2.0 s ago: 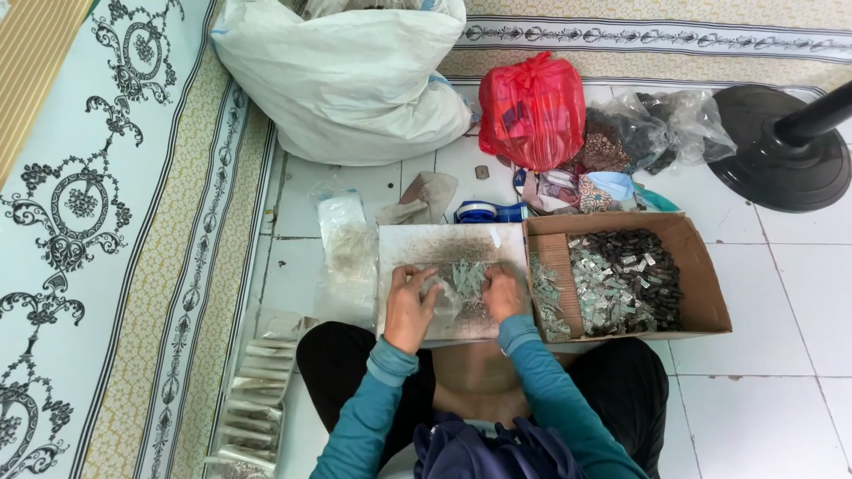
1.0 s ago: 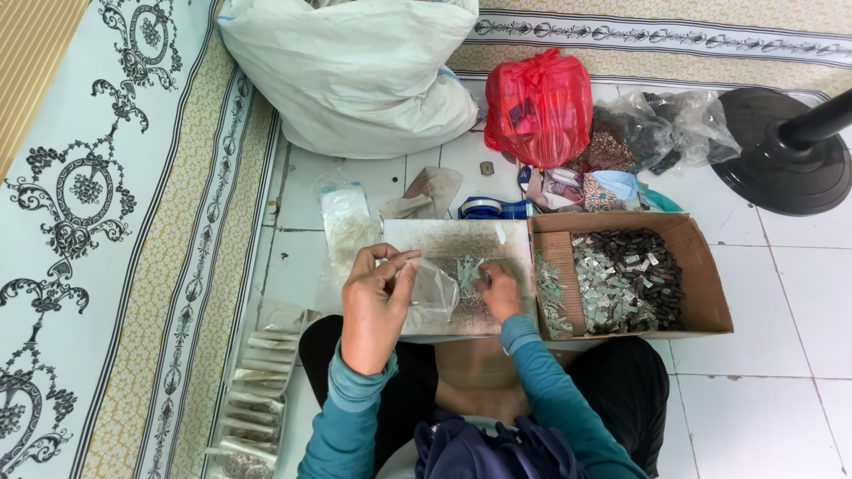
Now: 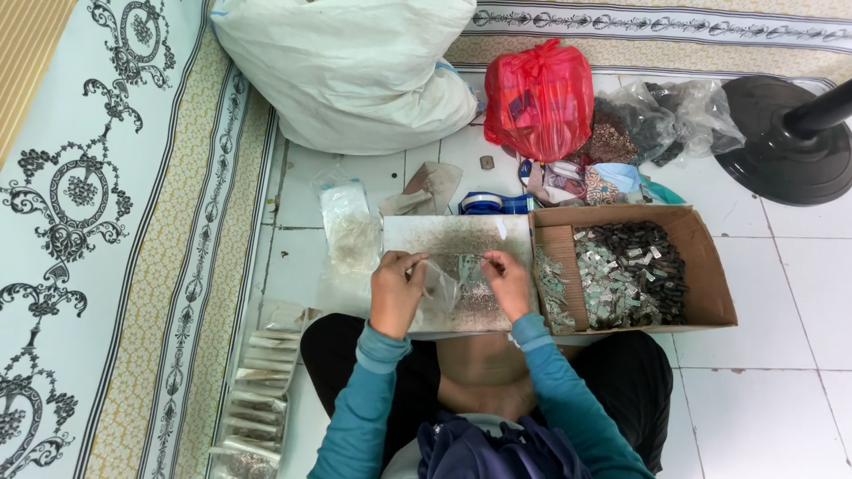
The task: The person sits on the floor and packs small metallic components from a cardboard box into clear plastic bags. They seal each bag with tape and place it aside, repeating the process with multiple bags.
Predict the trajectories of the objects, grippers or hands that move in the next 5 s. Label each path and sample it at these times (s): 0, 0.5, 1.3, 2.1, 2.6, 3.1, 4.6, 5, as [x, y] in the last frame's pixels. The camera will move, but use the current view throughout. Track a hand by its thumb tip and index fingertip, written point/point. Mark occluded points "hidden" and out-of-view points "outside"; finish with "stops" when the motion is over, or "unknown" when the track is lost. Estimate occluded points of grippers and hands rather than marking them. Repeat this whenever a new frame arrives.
clear plastic bag: [438, 287] [445, 300] [458, 278] [434, 277] [440, 299] [461, 283] [465, 267] [459, 278]
left hand: [416, 263]/[423, 256] [426, 283]/[434, 299] [441, 276]/[455, 267] [409, 275]/[426, 255] [422, 293]/[435, 275] [448, 281]/[457, 262] [456, 271]/[465, 250] [435, 289]/[448, 257]
right hand: [485, 263]/[486, 258] [477, 270]/[482, 263] [495, 259]/[495, 258] [475, 248]/[472, 243] [461, 274]/[469, 270] [475, 263]/[473, 254] [478, 272]/[472, 259] [494, 278]/[494, 270]

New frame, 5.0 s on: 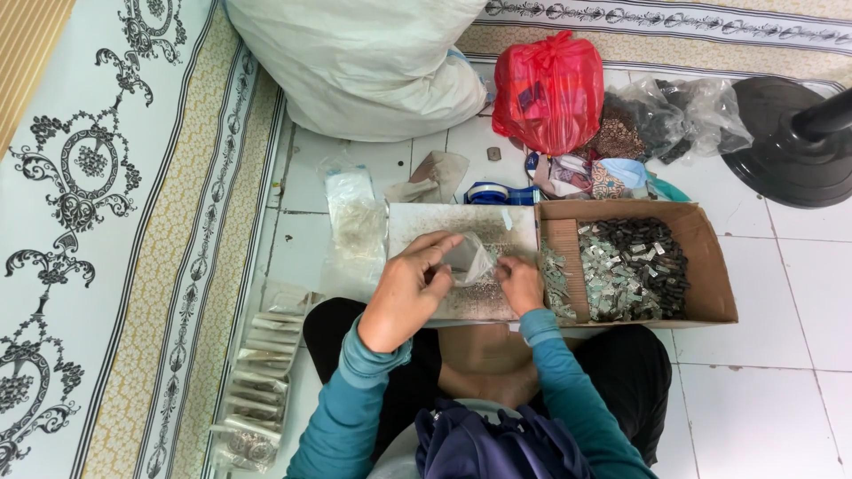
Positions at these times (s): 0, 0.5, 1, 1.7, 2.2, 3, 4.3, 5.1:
clear plastic bag: [469, 259] [465, 254] [466, 249] [462, 251] [468, 239] [466, 240] [471, 221] [491, 216]
left hand: [444, 269]/[458, 239] [451, 258]/[458, 233] [452, 248]/[460, 224] [446, 246]/[452, 225] [451, 238]/[457, 215] [444, 239]/[455, 216] [406, 238]/[408, 221] [452, 263]/[451, 263]
right hand: [498, 267]/[499, 259] [517, 261]/[514, 258] [497, 226]/[494, 217] [516, 248]/[512, 245] [488, 216]/[484, 204] [493, 246]/[494, 235] [475, 224]/[478, 218] [495, 225]/[494, 214]

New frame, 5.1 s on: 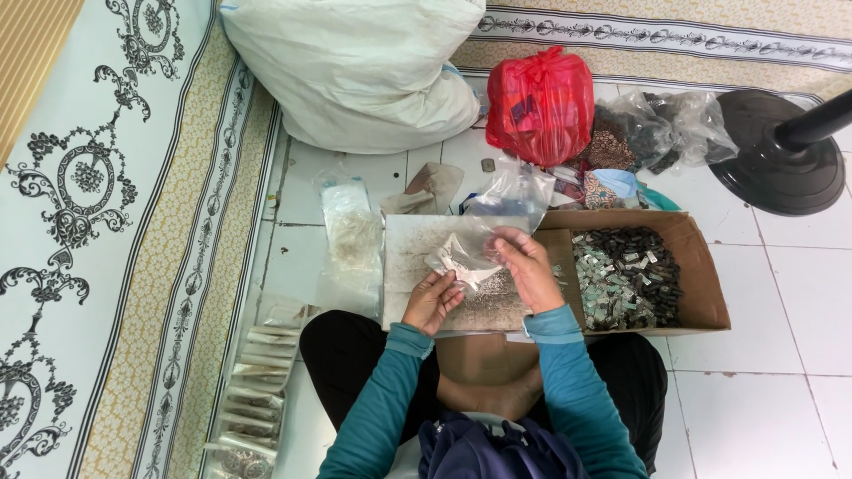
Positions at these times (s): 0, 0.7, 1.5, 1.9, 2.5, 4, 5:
clear plastic bag: [490, 229] [470, 261] [473, 264] [477, 268] [488, 265] [474, 289] [462, 276]
left hand: [452, 275]/[450, 276] [448, 272]/[445, 268] [447, 279]/[443, 267] [461, 287]/[454, 273] [456, 285]/[459, 285] [470, 297]/[479, 268] [451, 306]/[446, 277]
right hand: [495, 239]/[494, 228] [490, 279]/[489, 276] [498, 278]/[499, 274] [488, 282]/[490, 275] [510, 240]/[496, 234] [488, 345]/[484, 341] [469, 272]/[475, 265]

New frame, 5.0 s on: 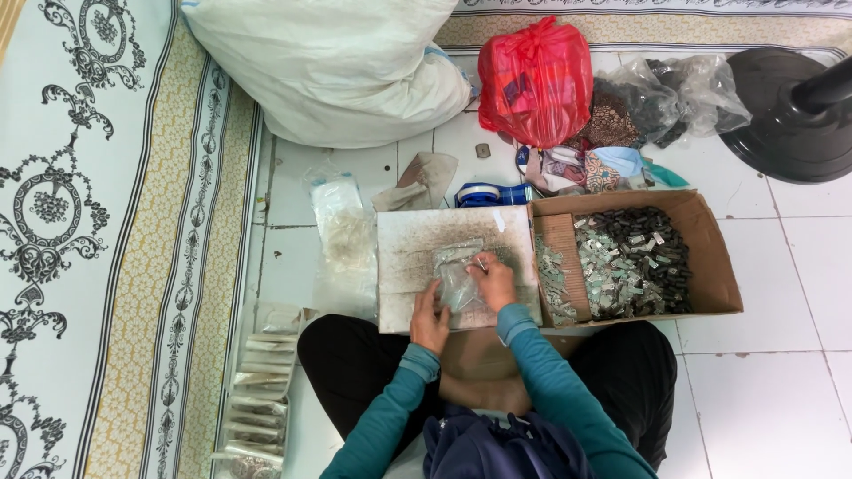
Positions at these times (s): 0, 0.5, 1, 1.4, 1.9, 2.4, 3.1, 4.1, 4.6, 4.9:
left hand: [447, 306]/[440, 277] [473, 322]/[460, 284] [468, 323]/[460, 285] [460, 311]/[459, 300] [463, 317]/[462, 314] [448, 287]/[442, 289] [453, 294]/[458, 288] [446, 288]/[437, 294] [454, 292]/[456, 287] [451, 288]/[447, 287]
right hand: [465, 270]/[471, 261] [468, 269]/[479, 251] [455, 323]/[459, 288] [464, 326]/[470, 287] [477, 314]/[476, 308] [472, 278]/[478, 277] [476, 281]/[483, 277] stops

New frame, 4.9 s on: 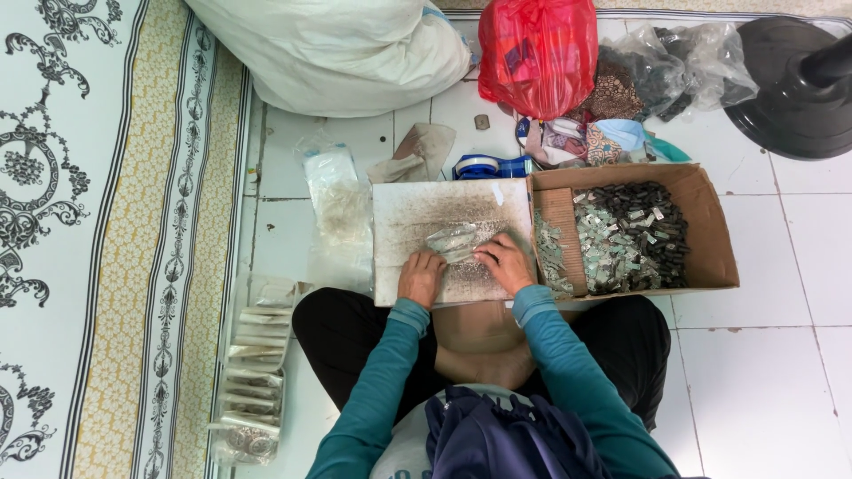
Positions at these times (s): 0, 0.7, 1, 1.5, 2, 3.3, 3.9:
left hand: [445, 263]/[441, 262] [435, 252]/[438, 248] [453, 257]/[455, 250] [464, 274]/[467, 246] stops
right hand: [476, 256]/[476, 252] [472, 242]/[482, 246] [473, 243]/[483, 246] [471, 242]/[481, 246] [519, 158]/[515, 157] [539, 150]/[534, 134] [549, 155]/[537, 141]

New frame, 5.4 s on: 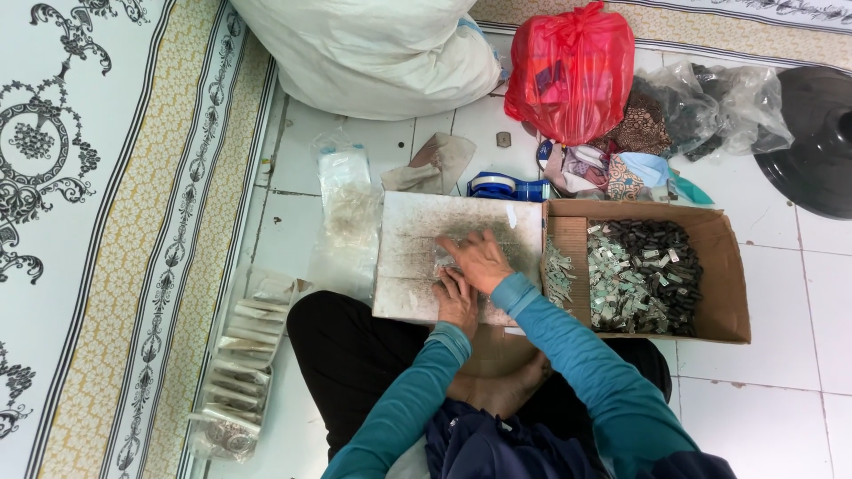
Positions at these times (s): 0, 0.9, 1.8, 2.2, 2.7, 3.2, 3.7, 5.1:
clear plastic bag: [451, 265] [467, 269] [287, 293] [283, 304] [271, 291] stops
brownish plastic pouch of small parts: [434, 164] [434, 164] [434, 164] [434, 164] [434, 164] [437, 164] [439, 182] [451, 226]
clear plastic bag: hidden hidden hidden hidden [353, 251] [425, 212] [419, 225] [473, 276]
left hand: [471, 302]/[466, 276] [460, 279]/[462, 280] [279, 288]/[278, 290] [273, 300]/[275, 302] [339, 249]/[351, 240] [432, 228]/[441, 214] [414, 222]/[425, 216] [457, 229]/[442, 217]
right hand: [457, 267]/[441, 238] [480, 282]/[493, 280] [298, 291]/[299, 287] [286, 302]/[290, 301] [361, 233]/[354, 231] [437, 191]/[431, 189] [435, 230]/[422, 221] [481, 253]/[451, 255]

